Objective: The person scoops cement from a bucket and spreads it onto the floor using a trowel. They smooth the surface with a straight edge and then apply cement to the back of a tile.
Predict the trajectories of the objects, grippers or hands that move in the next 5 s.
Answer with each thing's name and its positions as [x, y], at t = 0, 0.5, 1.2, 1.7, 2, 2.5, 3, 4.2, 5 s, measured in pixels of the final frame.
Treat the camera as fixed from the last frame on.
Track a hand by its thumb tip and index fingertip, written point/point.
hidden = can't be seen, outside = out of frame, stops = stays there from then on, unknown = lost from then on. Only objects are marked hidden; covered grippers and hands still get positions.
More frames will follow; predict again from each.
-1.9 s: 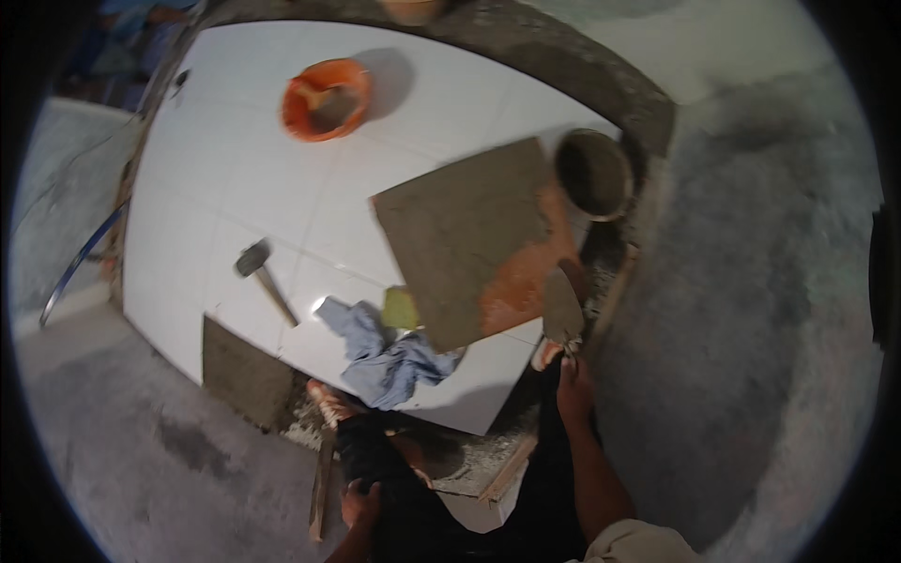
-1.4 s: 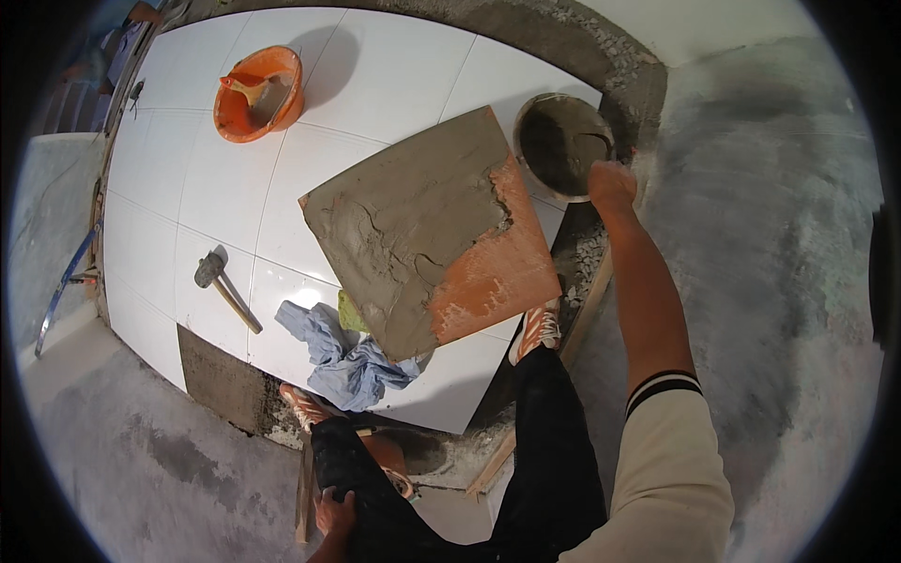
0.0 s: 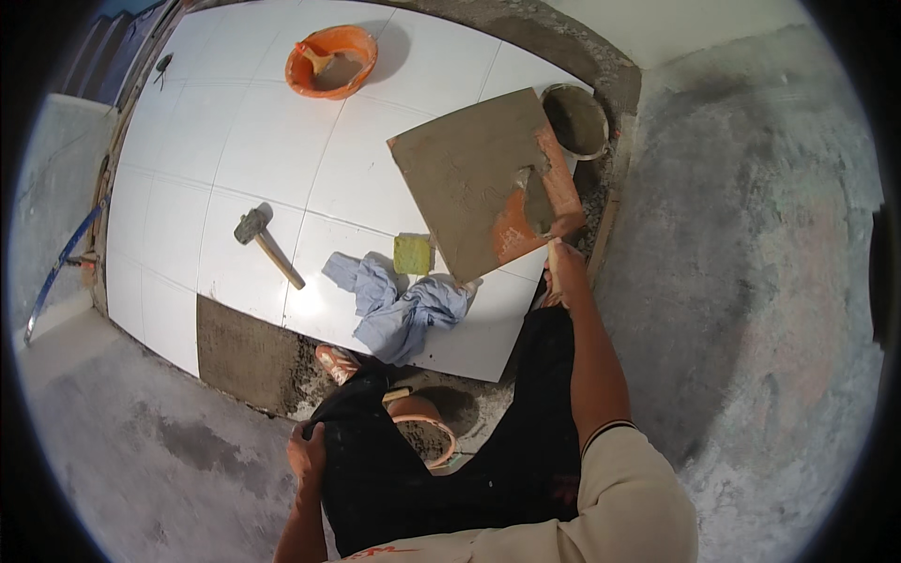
steel trowel with wooden handle: [539, 211] [538, 222] [519, 232] [555, 197] [562, 273] [544, 214] [511, 190] [502, 273] [560, 225]
left hand: [321, 425]/[308, 422] [381, 450]/[367, 448] [391, 451]/[375, 449] [389, 451]/[374, 448] [382, 447]/[367, 446] [386, 449]/[370, 447] [390, 449]/[375, 448] [381, 450]/[366, 448] [388, 452]/[374, 450]
right hand: [558, 243]/[546, 250] [556, 267]/[551, 275] [551, 271]/[555, 257] [563, 228]/[564, 233] [565, 306]/[561, 308] [555, 251]/[543, 260] [542, 208]/[537, 223] [524, 313]/[529, 303] [564, 269]/[572, 262]

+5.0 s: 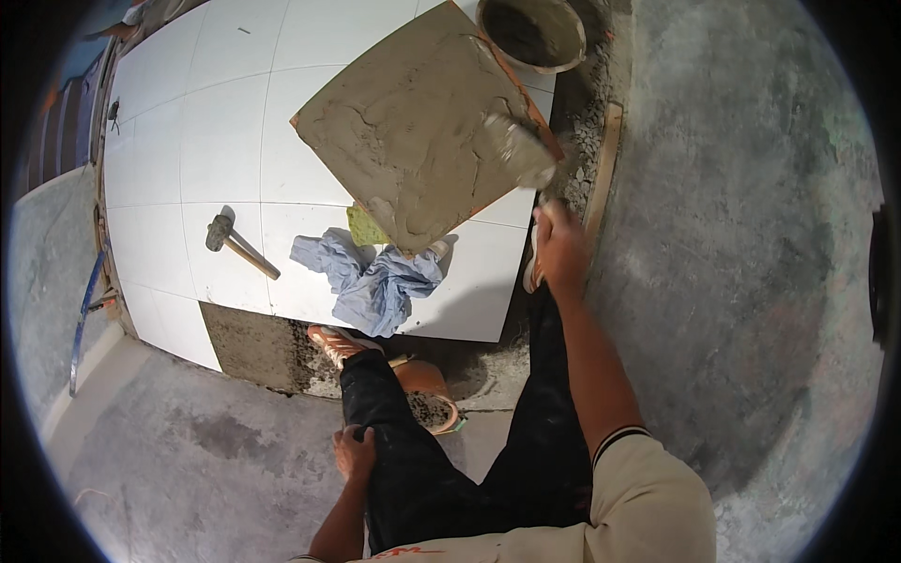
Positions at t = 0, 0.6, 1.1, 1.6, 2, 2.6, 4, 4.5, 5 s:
steel trowel with wooden handle: [527, 159] [556, 164] [522, 184] [502, 234] [484, 115] [461, 192] [469, 244] [451, 268] [475, 264]
right hand: [538, 216]/[550, 204] [559, 209]/[557, 213] [516, 233]/[513, 236] [502, 286]/[492, 290] [484, 149]/[472, 159] [498, 221]/[496, 227] [490, 292]/[496, 280] [475, 306]/[481, 295] [501, 308]/[506, 297]

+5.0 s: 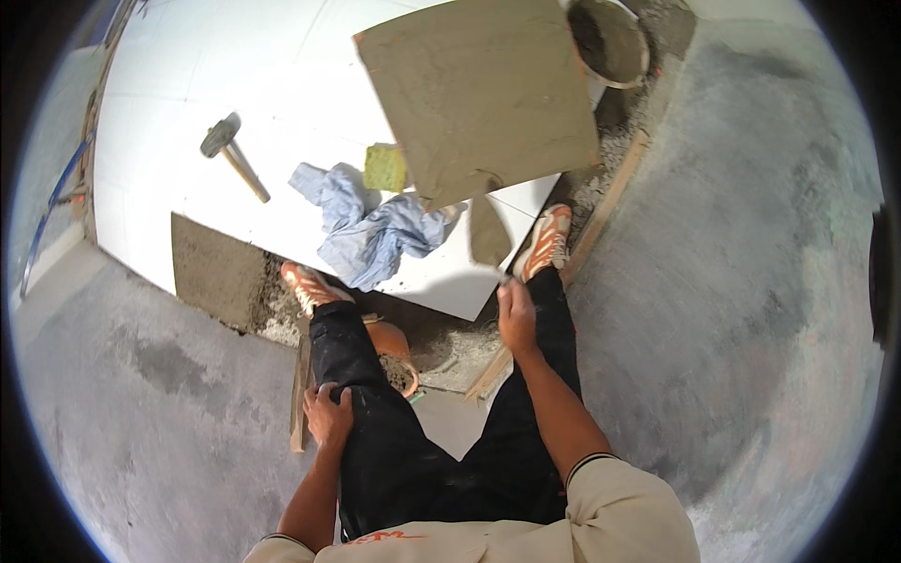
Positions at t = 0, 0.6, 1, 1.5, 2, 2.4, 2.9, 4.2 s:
steel trowel with wooden handle: [490, 239] [533, 241] [470, 235] [440, 231] [410, 148] [381, 63] [380, 82] [409, 68]
right hand: [505, 288]/[510, 279] [533, 293]/[544, 284] [491, 280]/[498, 274] [456, 278]/[463, 272] [422, 204]/[429, 209] [397, 87]/[405, 102] [395, 119]/[408, 125] [420, 112]/[437, 103]

